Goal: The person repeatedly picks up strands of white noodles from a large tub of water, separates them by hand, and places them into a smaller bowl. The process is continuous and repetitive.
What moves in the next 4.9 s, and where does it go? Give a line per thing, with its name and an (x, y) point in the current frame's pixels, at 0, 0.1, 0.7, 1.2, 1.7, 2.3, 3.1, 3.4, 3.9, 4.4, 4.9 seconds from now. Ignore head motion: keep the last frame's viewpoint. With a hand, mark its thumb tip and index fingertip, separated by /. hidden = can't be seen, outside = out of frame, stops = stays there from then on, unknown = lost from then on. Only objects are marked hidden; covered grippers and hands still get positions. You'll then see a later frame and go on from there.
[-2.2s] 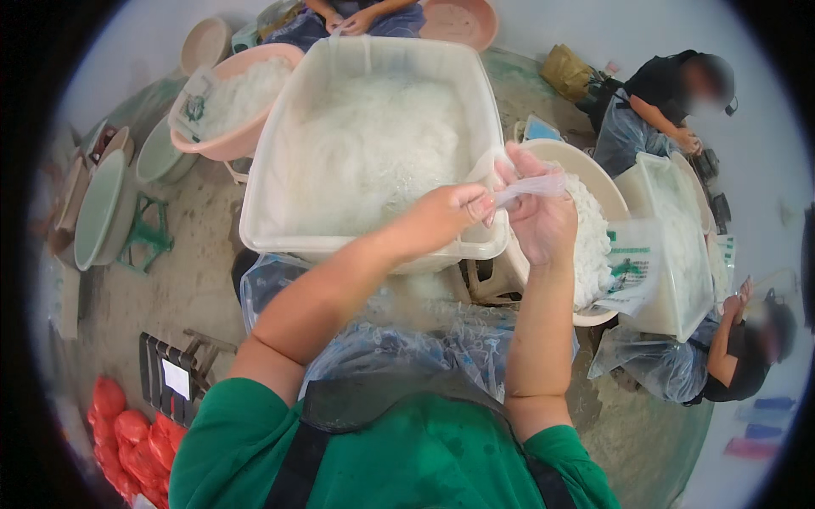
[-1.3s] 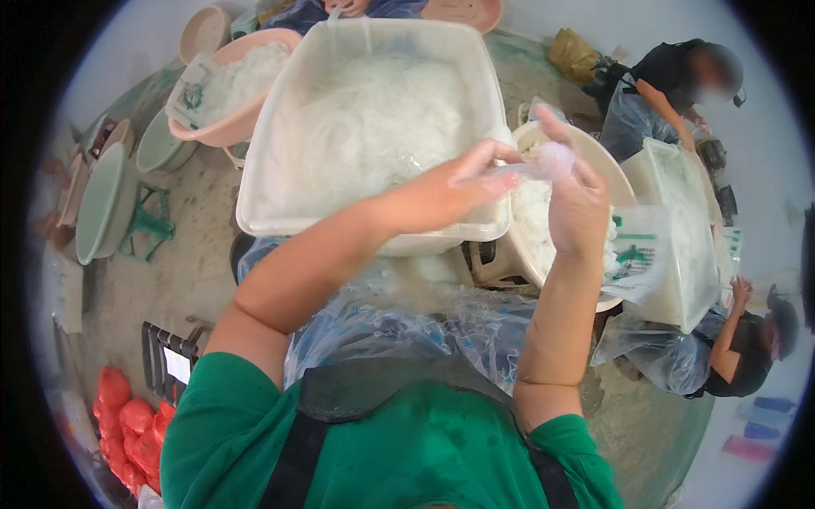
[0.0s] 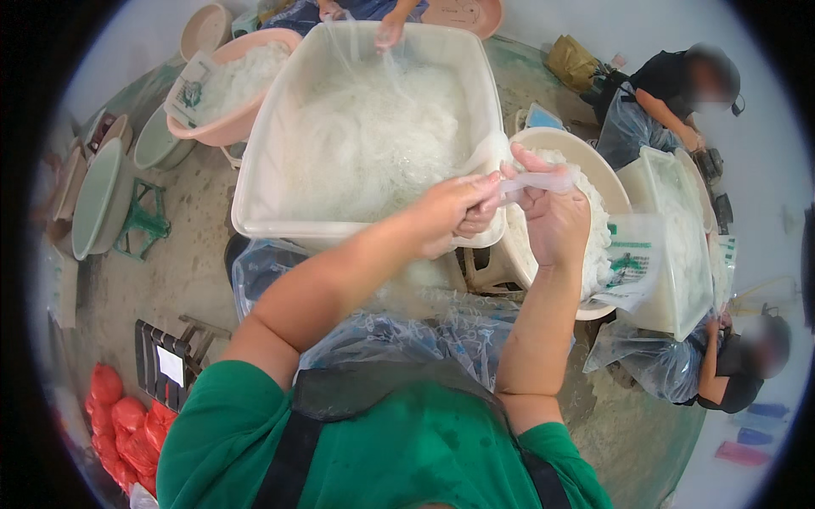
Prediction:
bunch of white noodle strands: (535, 183) (510, 186) (551, 175) (612, 154) (467, 144) (408, 152) (517, 150) (497, 179) (503, 161) (523, 167) (535, 169)
left hand: (495, 171)/(483, 206) (495, 165)/(474, 193) (508, 163)/(517, 169) (459, 171)/(455, 182) (475, 85)/(484, 108) (370, 120)/(370, 132) (451, 190)/(455, 185) (491, 170)/(482, 175) (515, 128)/(505, 145) (459, 169)/(442, 150) (503, 177)/(490, 209)
right hand: (549, 166)/(518, 161) (514, 176)/(502, 171) (570, 171)/(560, 154) (613, 168)/(603, 155) (475, 162)/(469, 165) (437, 180)/(431, 162) (552, 122)/(541, 125) (506, 188)/(512, 168) (480, 189)/(471, 196) (524, 149)/(513, 138) (556, 150)/(525, 135)

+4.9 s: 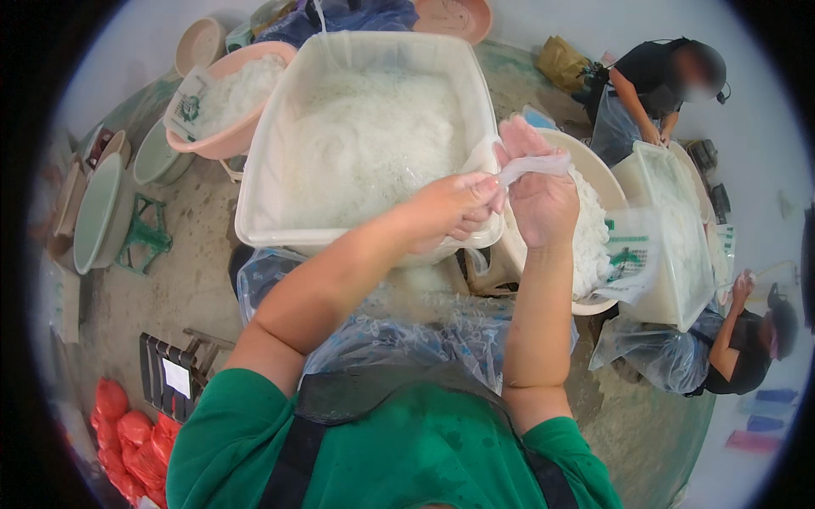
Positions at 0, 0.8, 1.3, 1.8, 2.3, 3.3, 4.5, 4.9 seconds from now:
bunch of white noodle strands: (528, 167) (520, 172) (525, 183) (387, 257) (477, 205) (467, 185) (443, 154) (396, 145)
left hand: (498, 176)/(487, 208) (448, 241)/(459, 222) (471, 214)/(471, 217) (348, 240)/(355, 246) (479, 228)/(469, 218) (466, 168)/(450, 183) (444, 68)/(461, 87) (289, 51)/(286, 60)
right hand: (548, 148)/(518, 135) (514, 174)/(507, 165) (574, 156)/(556, 145) (498, 227)/(514, 203) (465, 176)/(471, 151) (465, 190)/(463, 185) (447, 186)/(446, 181) (468, 187)/(469, 187)

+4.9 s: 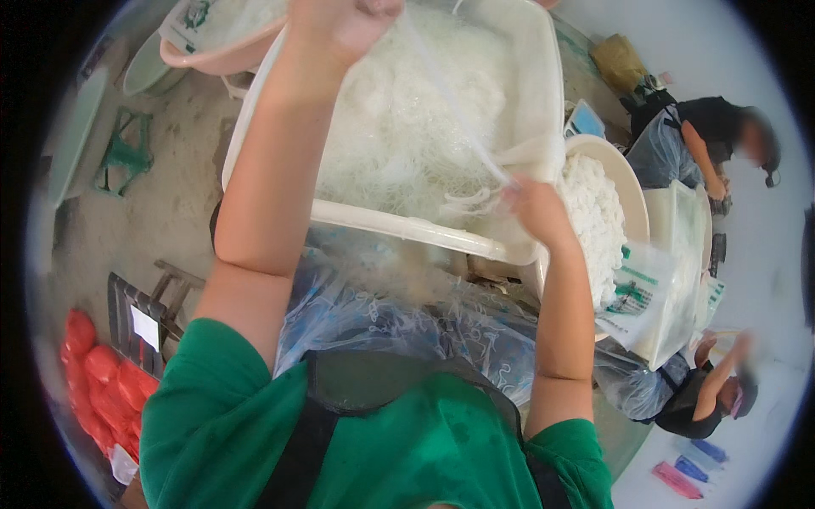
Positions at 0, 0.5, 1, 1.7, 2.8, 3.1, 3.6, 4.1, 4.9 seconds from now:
bunch of white noodle strands: (461, 121) (459, 150) (602, 182) (600, 231) (568, 210) (617, 258) (597, 233) (521, 205) (586, 233)
left hand: outside (432, 87)/(420, 95) (514, 211)/(513, 205) (592, 193)/(584, 177) (577, 193)/(548, 193) (513, 209)/(510, 210) (535, 224)/(537, 231) (541, 163)/(538, 181) (550, 217)/(536, 229)
right hand: (517, 186)/(518, 184) (469, 212)/(468, 206) (692, 183)/(662, 174) (583, 230)/(560, 195) (565, 219)/(566, 215) (611, 247)/(603, 235) (649, 240)/(640, 226) (650, 239)/(654, 227) (620, 226)/(593, 203)

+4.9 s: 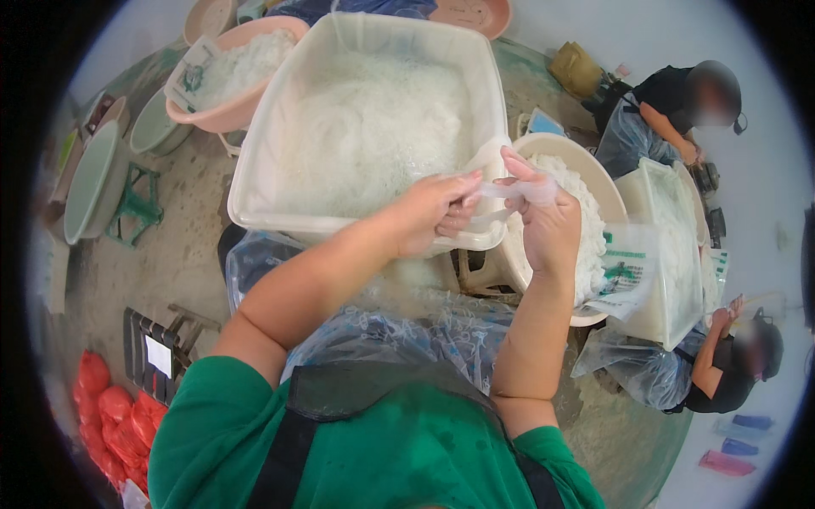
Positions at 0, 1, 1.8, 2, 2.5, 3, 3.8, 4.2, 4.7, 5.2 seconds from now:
bunch of white noodle strands: (516, 191) (493, 197) (528, 215) (512, 245) (516, 214) (477, 219) (456, 202) (435, 210) (435, 209) (439, 199)
left hand: (481, 187)/(478, 205) (493, 189)/(468, 193) (477, 247)/(473, 249) (436, 206)/(440, 215) (501, 244)/(494, 225) (473, 213)/(475, 237) (440, 181)/(432, 217) (433, 193)/(417, 211) (386, 180)/(412, 201) (398, 214)/(406, 219)
right hand: (536, 170)/(513, 163) (483, 203)/(482, 193) (588, 179)/(581, 175) (586, 185)/(587, 186) (550, 188)/(538, 176) (523, 213)/(533, 196) (489, 212)/(466, 219) (427, 226)/(424, 217) (456, 210)/(415, 212) (478, 203)/(452, 206)

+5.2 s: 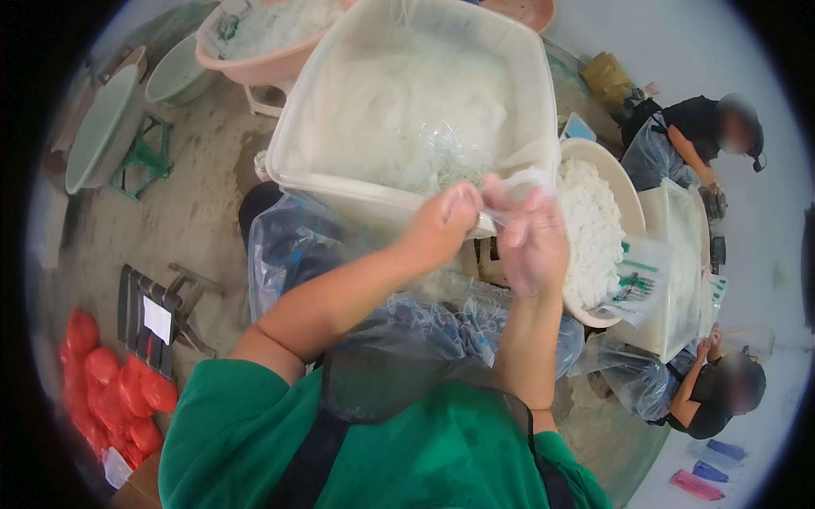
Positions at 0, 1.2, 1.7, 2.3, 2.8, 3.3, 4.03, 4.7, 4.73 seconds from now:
bunch of white noodle strands: (516, 191) (449, 92) (523, 89) (464, 186) (586, 131) (566, 193) (593, 180) (572, 189) (583, 199)
left hand: (467, 198)/(473, 204) outside (406, 66)/(409, 84) (407, 65)/(413, 84) (500, 121)/(497, 134) (582, 198)/(564, 182) (567, 199)/(554, 214) (542, 159)/(531, 176) (529, 163)/(521, 177)
right hand: (558, 203)/(533, 201) (497, 174)/(492, 171) (597, 52)/(583, 44) (489, 191)/(492, 192) (641, 115)/(619, 110) (554, 170)/(559, 145) (606, 166)/(589, 148) (573, 199)/(561, 205) (584, 205)/(572, 208)

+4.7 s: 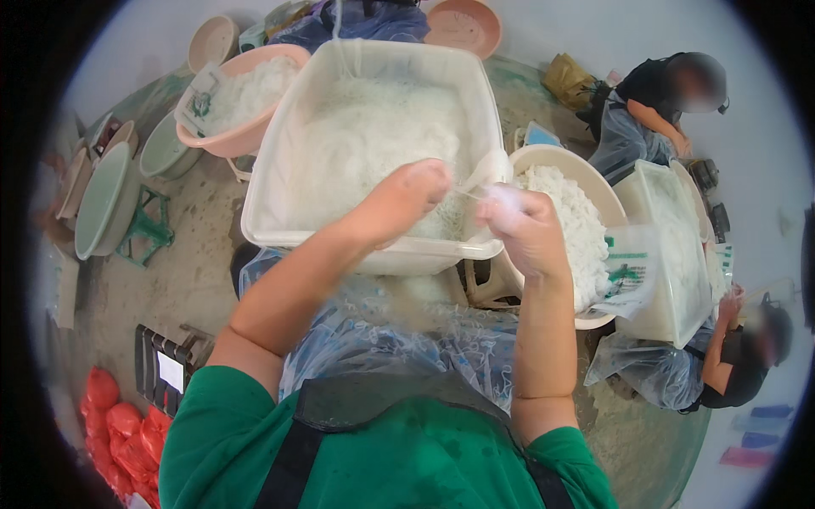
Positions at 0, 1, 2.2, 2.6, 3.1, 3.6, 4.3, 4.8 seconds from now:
bunch of white noodle strands: (499, 200) (570, 213) (366, 133) (409, 203) (452, 187) (512, 156) (487, 180) (506, 177)
left hand: (442, 181)/(443, 196) (371, 169)/(370, 178) (244, 45)/(252, 59) (361, 118)/(367, 132) (365, 118)/(370, 131) (442, 201)/(439, 219) (469, 130)/(455, 135) (487, 193)/(483, 210)
right hand: (491, 204)/(484, 211) (605, 182)/(596, 172) (476, 176)/(469, 176) (437, 219)/(431, 215) (461, 164)/(463, 172) (584, 124)/(572, 126) (477, 169)/(471, 140) (516, 156)/(496, 141)

